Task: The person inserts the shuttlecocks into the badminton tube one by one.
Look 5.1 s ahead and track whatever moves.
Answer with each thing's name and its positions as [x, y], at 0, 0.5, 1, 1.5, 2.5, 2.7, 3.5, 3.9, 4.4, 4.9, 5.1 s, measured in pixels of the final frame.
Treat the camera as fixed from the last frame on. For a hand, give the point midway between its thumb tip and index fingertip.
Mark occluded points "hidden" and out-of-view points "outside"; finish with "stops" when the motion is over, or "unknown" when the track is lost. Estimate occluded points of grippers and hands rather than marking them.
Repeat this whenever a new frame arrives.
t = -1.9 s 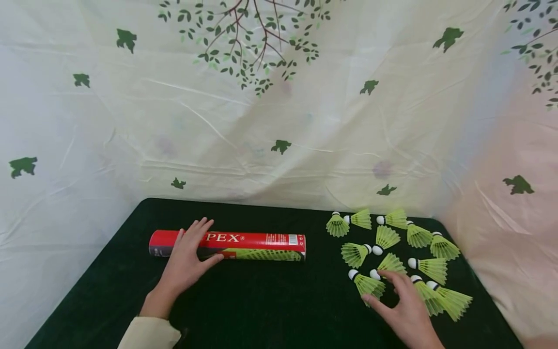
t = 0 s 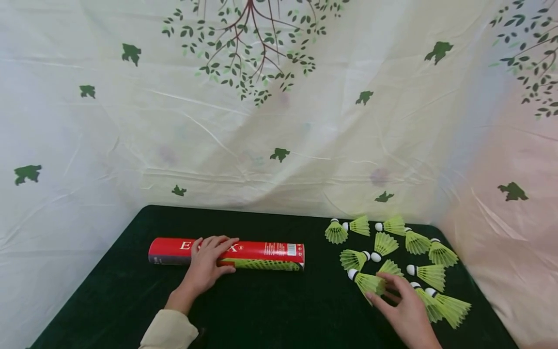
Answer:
yellow-green shuttlecock: [366, 283] [359, 268] [352, 259] [342, 258] [312, 261] [311, 261] [309, 257] stops
right hand: [371, 281] [367, 264] [365, 255] [355, 253] [320, 254] [320, 256] [315, 268] [315, 269] [312, 270] [316, 272] [324, 269]

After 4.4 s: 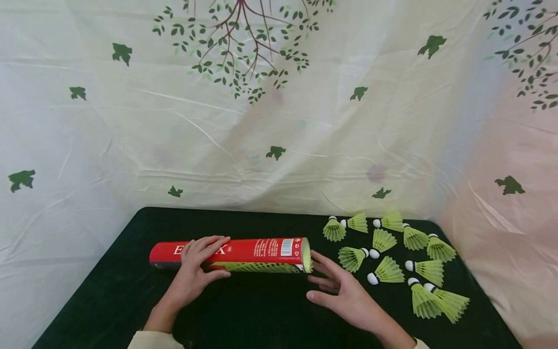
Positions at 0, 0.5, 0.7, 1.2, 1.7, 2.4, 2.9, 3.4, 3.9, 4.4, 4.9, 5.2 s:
yellow-green shuttlecock: [385, 272] [385, 272] [385, 272] [385, 272] [385, 272] [386, 274] [384, 276] [375, 268] [351, 260] [326, 261] [313, 262] [313, 262]
right hand: [309, 269] [314, 271] [322, 267] [365, 256] [385, 264] [390, 270] [388, 269] [384, 260] [364, 253] [337, 253] [319, 253] [320, 255]

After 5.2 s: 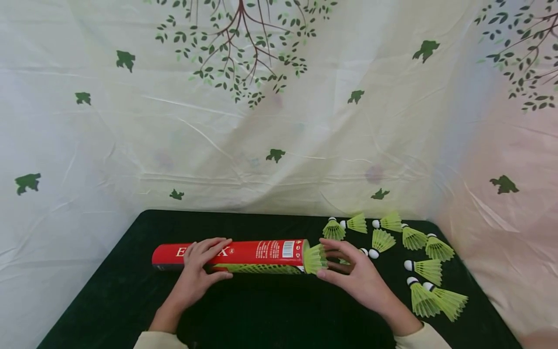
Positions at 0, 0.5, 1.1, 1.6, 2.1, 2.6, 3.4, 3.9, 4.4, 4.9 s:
right hand: [320, 255] [320, 254] [315, 252] [312, 254] [311, 255] [315, 260] [334, 271] [384, 274] [440, 276] [455, 288]

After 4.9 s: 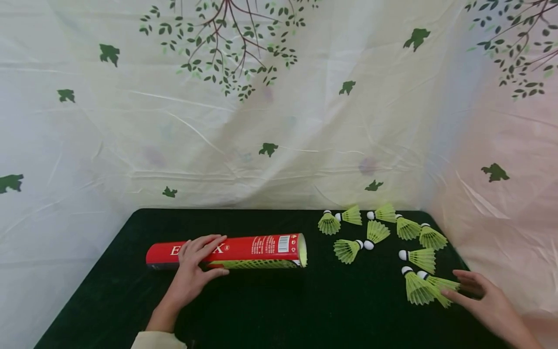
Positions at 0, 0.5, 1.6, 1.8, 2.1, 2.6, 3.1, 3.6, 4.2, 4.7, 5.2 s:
yellow-green shuttlecock: [439, 287] [439, 286] [413, 260] [392, 257] [361, 250] [325, 251] [307, 254] stops
right hand: [449, 276] [447, 283] [425, 261] [405, 253] [374, 245] [339, 245] [315, 246] [309, 245] [310, 247] [306, 246] [304, 244]

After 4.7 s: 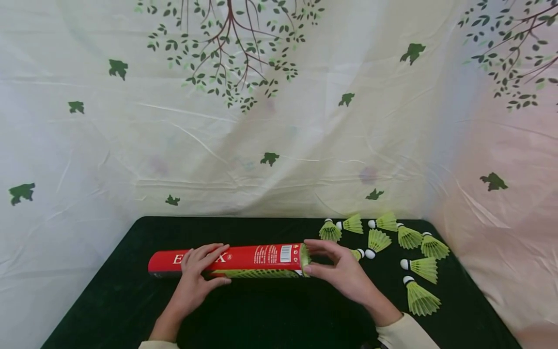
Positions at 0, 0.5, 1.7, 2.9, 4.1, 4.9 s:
yellow-green shuttlecock: [420, 268] [420, 268] [420, 268] [420, 268] [415, 266] [372, 257]
right hand: [307, 253] [304, 251] [312, 255] [423, 256] [429, 263] [389, 251]

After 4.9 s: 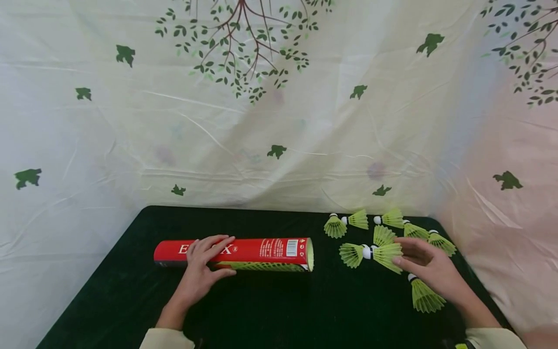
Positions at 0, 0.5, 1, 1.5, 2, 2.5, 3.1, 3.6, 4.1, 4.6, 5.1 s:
yellow-green shuttlecock: [384, 255] [343, 256] [315, 255] [312, 255] stops
right hand: [396, 248] [354, 248] [324, 247] [318, 248] [317, 249] [311, 249] [313, 251] [310, 250] [310, 250] [327, 253] [383, 264]

